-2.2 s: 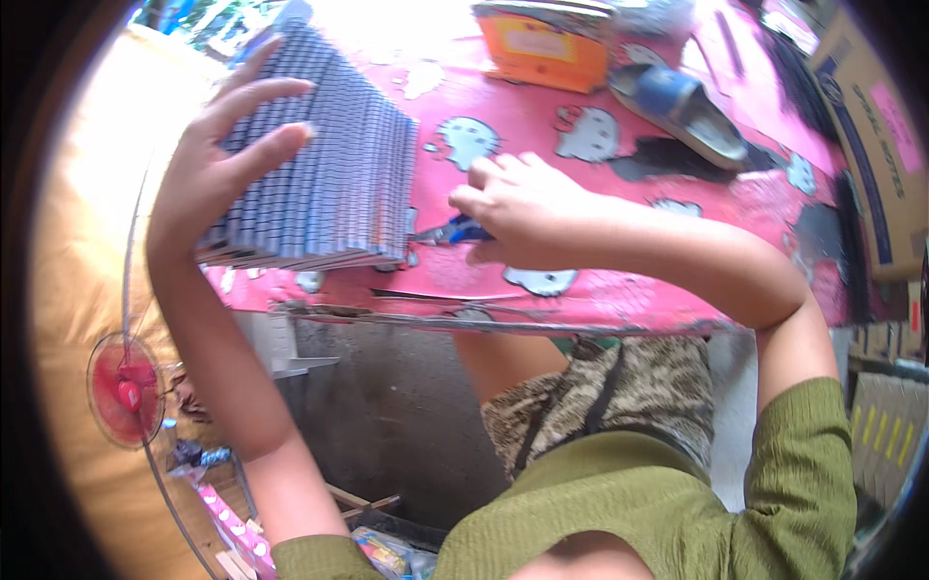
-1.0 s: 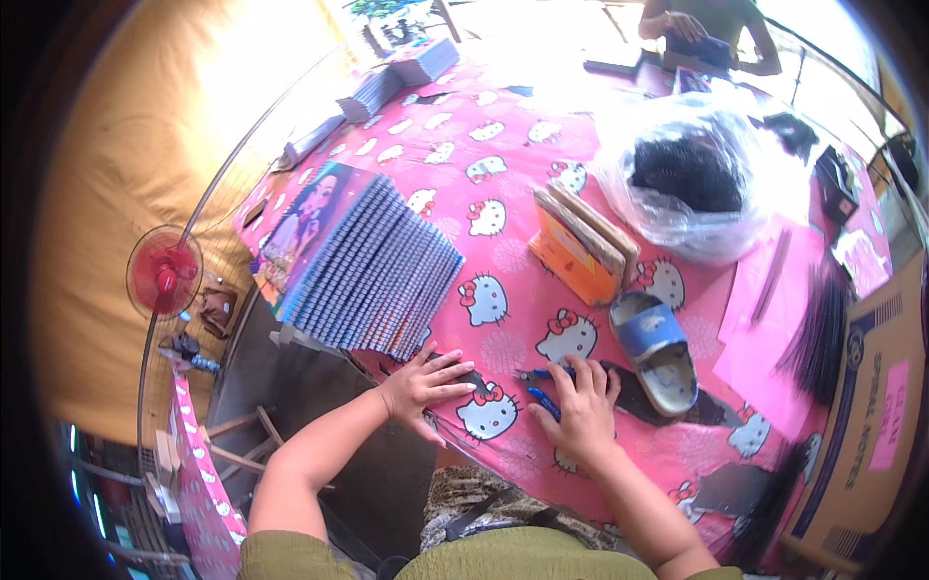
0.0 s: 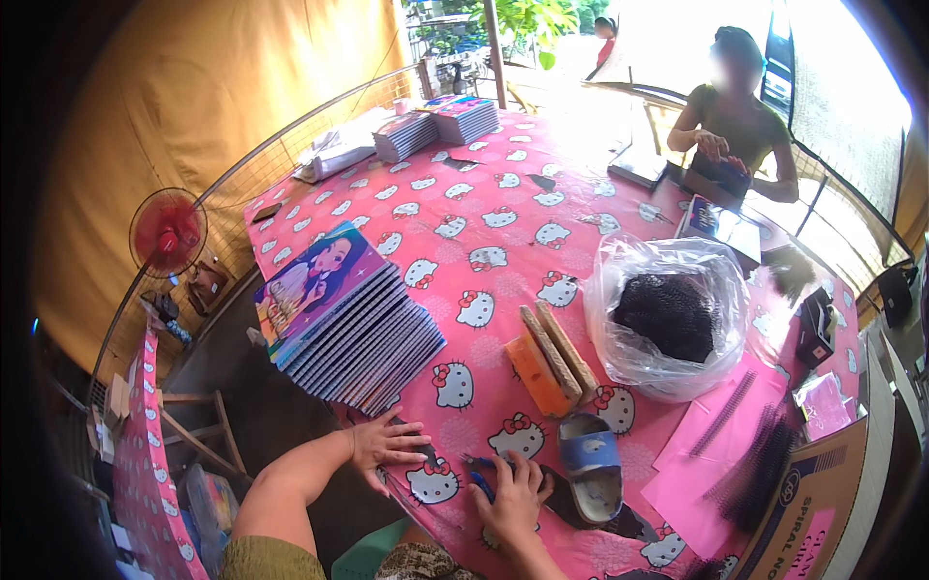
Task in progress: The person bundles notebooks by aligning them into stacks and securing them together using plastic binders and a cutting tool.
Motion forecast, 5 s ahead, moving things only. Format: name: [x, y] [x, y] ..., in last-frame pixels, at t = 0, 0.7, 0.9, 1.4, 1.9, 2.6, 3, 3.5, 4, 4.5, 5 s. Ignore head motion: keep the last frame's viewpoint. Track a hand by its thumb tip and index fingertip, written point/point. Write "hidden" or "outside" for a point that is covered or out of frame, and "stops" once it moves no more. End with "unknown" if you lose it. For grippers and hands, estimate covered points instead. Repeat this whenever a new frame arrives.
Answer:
stack of spiral notebooks with cartoon girl covers: [335, 304] [335, 304] [335, 304] [335, 304] [335, 304] [335, 304] [336, 306] [361, 318] [378, 319] [423, 331] [409, 326]
left hand: [383, 497]/[424, 458] [387, 493]/[428, 456] [384, 494]/[423, 457] [389, 493]/[428, 455] [391, 491]/[429, 452] [323, 448]/[316, 439] [292, 284]/[330, 293] [311, 285]/[343, 313] [348, 288]/[387, 317] [371, 277]/[391, 299] [363, 309]/[377, 300]
right hand: [472, 490]/[496, 460] [477, 486]/[500, 456] [473, 486]/[496, 456] [478, 487]/[501, 455] [482, 486]/[504, 455] [393, 374]/[384, 383] [377, 334]/[368, 352] [404, 345]/[410, 360] [422, 289]/[419, 311] [503, 346]/[496, 336] [463, 339]/[450, 339]

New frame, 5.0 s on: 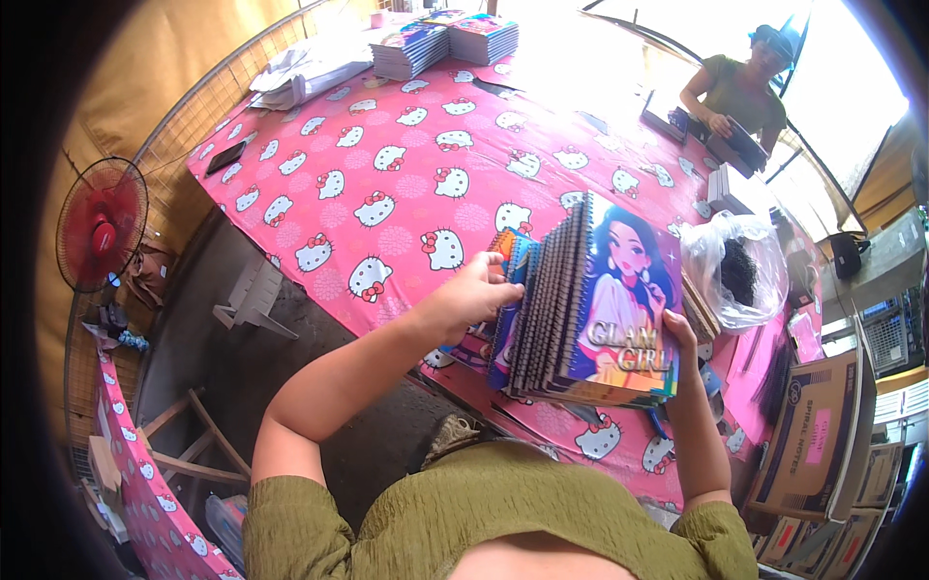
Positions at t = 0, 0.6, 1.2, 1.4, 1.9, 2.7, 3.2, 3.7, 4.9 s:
stack of spiral notebooks with cartoon girl covers: [598, 302] [629, 307] [631, 294] [686, 290] [577, 301] [755, 250] [569, 282] [448, 263] [314, 208]
left hand: [526, 286]/[505, 264] [501, 262]/[502, 253] [597, 227]/[588, 220] [689, 218]/[629, 195] [539, 237]/[474, 237] [780, 243]/[691, 116] [558, 262]/[492, 234] [369, 294]/[352, 156] [257, 248]/[322, 157]
right hand: [667, 313]/[637, 310] [693, 353]/[663, 324] [685, 327]/[663, 310] [720, 312]/[700, 295] [653, 291]/[626, 280] [759, 292]/[730, 265] [656, 290]/[630, 274] [528, 339]/[540, 310] [365, 255]/[411, 206]

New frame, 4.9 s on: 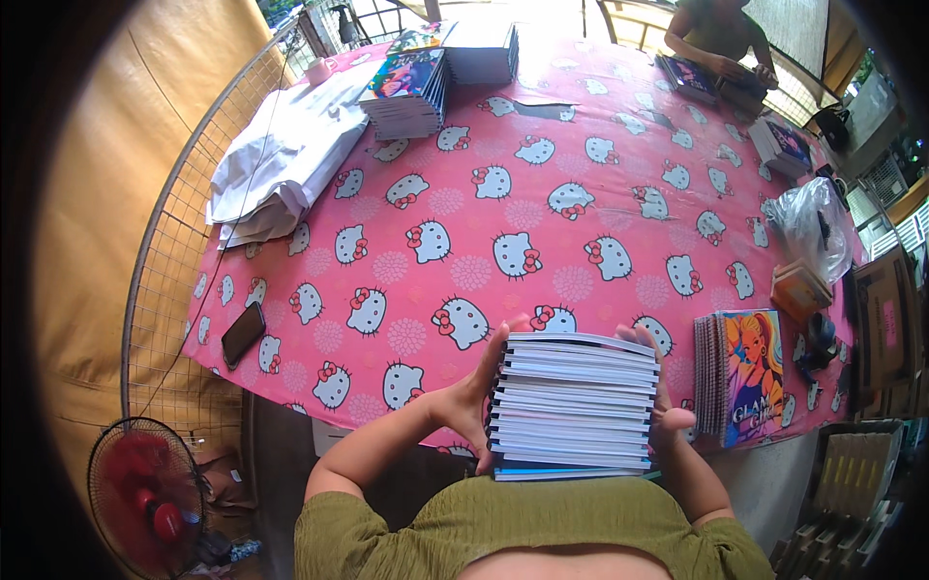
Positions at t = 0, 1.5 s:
stack of spiral notebooks with cartoon girl covers: [573, 406] [575, 383]
left hand: [477, 477]/[502, 321] [522, 442]/[503, 311]
right hand: [699, 427]/[642, 328] [580, 423]/[577, 365]

